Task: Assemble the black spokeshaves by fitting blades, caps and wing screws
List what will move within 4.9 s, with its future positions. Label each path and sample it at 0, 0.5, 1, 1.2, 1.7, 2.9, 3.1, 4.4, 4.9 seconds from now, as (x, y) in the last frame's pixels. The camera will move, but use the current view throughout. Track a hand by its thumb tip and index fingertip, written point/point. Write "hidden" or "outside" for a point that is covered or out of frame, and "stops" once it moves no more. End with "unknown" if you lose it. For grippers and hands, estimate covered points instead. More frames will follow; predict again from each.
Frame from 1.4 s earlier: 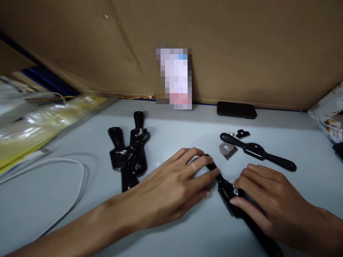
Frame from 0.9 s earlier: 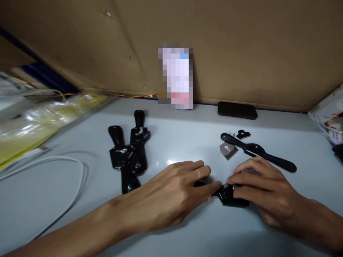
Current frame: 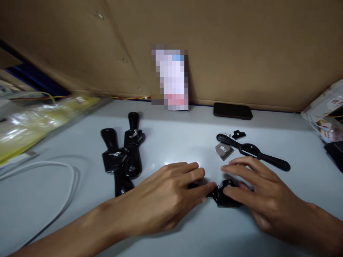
black spokeshave body: (228, 194) (229, 194) (230, 194) (229, 194) (230, 193) (230, 192) (229, 188) (262, 156) (262, 156)
black spokeshave with cap: (133, 140) (133, 140) (133, 140) (133, 140) (133, 140) (133, 140) (144, 145) (219, 184) (220, 190)
silver wing screw: (229, 186) (230, 188) (230, 187) (230, 187) (230, 186) (232, 144) stops
left hand: (204, 194)/(217, 187) (204, 194)/(217, 186) (204, 194)/(217, 186) (204, 194)/(217, 187) (203, 193)/(216, 186) (203, 183)/(217, 172) (157, 125)/(155, 128) (203, 186)/(204, 189) (207, 189)/(210, 192)
right hand: (246, 183)/(230, 193) (243, 185)/(230, 195) (243, 181)/(226, 182) (245, 184)/(231, 197) (248, 179)/(228, 187) (247, 155)/(240, 148) (238, 179)/(225, 171) (235, 185)/(223, 181) (237, 186)/(218, 188)

